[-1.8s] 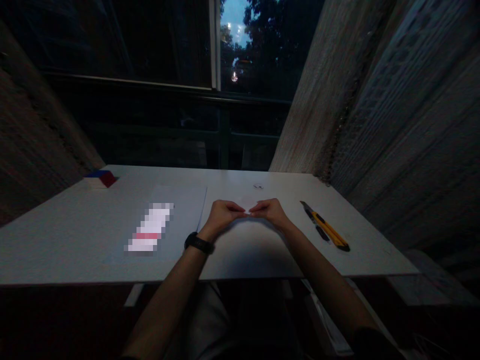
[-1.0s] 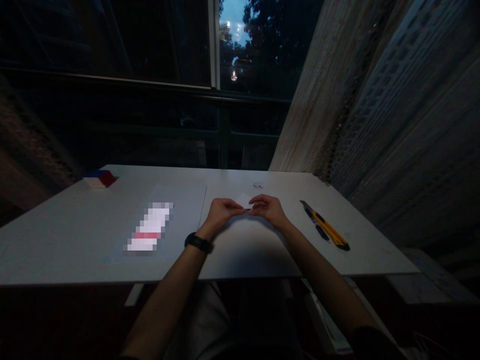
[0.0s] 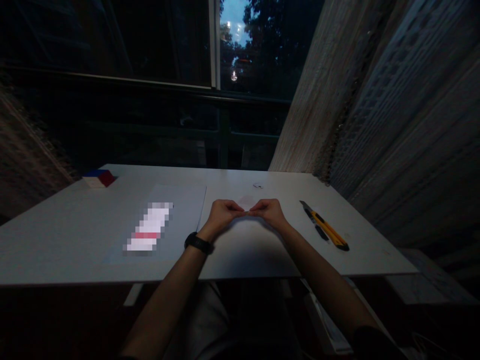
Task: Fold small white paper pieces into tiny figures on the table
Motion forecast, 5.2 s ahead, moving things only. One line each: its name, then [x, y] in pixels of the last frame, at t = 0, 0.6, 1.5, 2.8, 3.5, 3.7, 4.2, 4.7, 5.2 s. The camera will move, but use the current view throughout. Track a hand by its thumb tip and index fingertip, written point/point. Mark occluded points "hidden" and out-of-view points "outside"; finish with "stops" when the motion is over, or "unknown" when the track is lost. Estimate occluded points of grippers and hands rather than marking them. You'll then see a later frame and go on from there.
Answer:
left hand: [247, 214]/[242, 213] [248, 214]/[243, 209] [246, 212]/[240, 204] [243, 214]/[241, 196] [242, 210]/[241, 195] [243, 210]/[242, 195] [246, 214]/[241, 205] stops
right hand: [248, 214]/[253, 212] [248, 214]/[252, 209] [247, 212]/[251, 205] [245, 219]/[249, 197] [246, 218]/[248, 199] [246, 216]/[249, 199] [243, 220]/[246, 203] stops

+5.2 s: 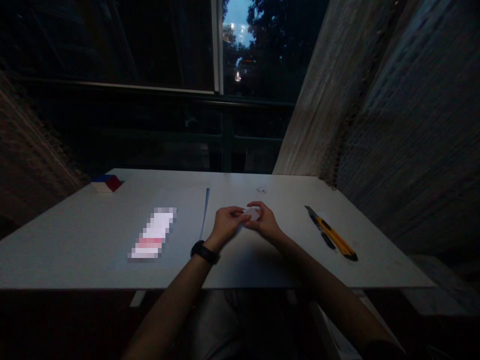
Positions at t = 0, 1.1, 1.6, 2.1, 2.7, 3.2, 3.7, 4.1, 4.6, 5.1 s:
small folded white paper: [252, 214] [250, 214] [245, 214] [243, 215] [246, 207] [245, 203] [250, 217] [246, 215] stops
left hand: [250, 218]/[246, 213] [248, 213]/[245, 213] [248, 218]/[242, 211] [245, 221]/[241, 211] [249, 216]/[244, 203] [243, 209]/[242, 210] [248, 216]/[245, 209] [246, 210]/[244, 206] stops
right hand: [245, 225]/[249, 208] [245, 224]/[249, 210] [243, 227]/[245, 210] [242, 227]/[244, 212] [246, 218]/[250, 208] [254, 212]/[255, 199] [255, 222]/[250, 214] stops

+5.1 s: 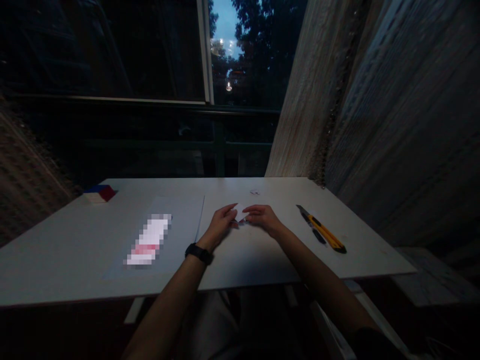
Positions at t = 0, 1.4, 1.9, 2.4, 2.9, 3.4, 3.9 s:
left hand: [239, 212]/[239, 204] [242, 217]/[243, 214] [244, 219]/[244, 215] [245, 219]/[243, 216] [243, 215]/[242, 217] [242, 214]/[239, 201] [240, 211]/[237, 209]

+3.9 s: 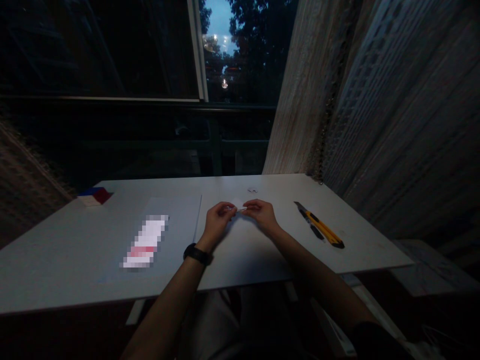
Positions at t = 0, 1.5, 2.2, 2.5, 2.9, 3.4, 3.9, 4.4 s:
left hand: [238, 210]/[235, 208] [240, 216]/[232, 201] [242, 219]/[234, 205] [240, 219]/[233, 206] [241, 219]/[230, 209] [238, 215]/[230, 205] stops

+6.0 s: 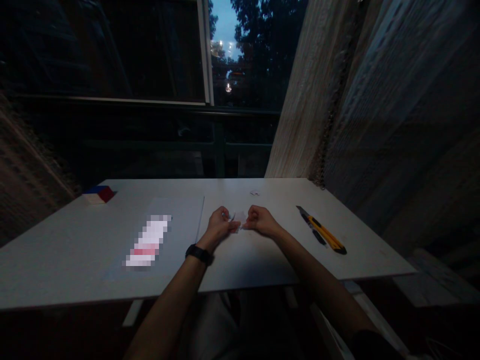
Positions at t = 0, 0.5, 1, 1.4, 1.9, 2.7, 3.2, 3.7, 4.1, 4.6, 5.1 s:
small folded white paper: [239, 219] [239, 219] [241, 212] [241, 211] [243, 204] [246, 213] [246, 211] [246, 215] [244, 212] stops
left hand: [240, 223]/[228, 217] [240, 223]/[226, 218] [243, 220]/[230, 211] [240, 216]/[229, 209] [242, 211]/[236, 207] [245, 216]/[241, 213] [242, 211]/[240, 209] [243, 215]/[241, 212] [243, 214]/[241, 209] stops
right hand: [244, 228]/[250, 220] [249, 227]/[256, 217] [244, 223]/[255, 216] [242, 222]/[253, 216] [243, 215]/[252, 213] [252, 221]/[248, 213] [249, 216]/[246, 211] [246, 221]/[243, 215] [245, 217]/[244, 216] [247, 209]/[246, 211] [247, 209]/[246, 210]

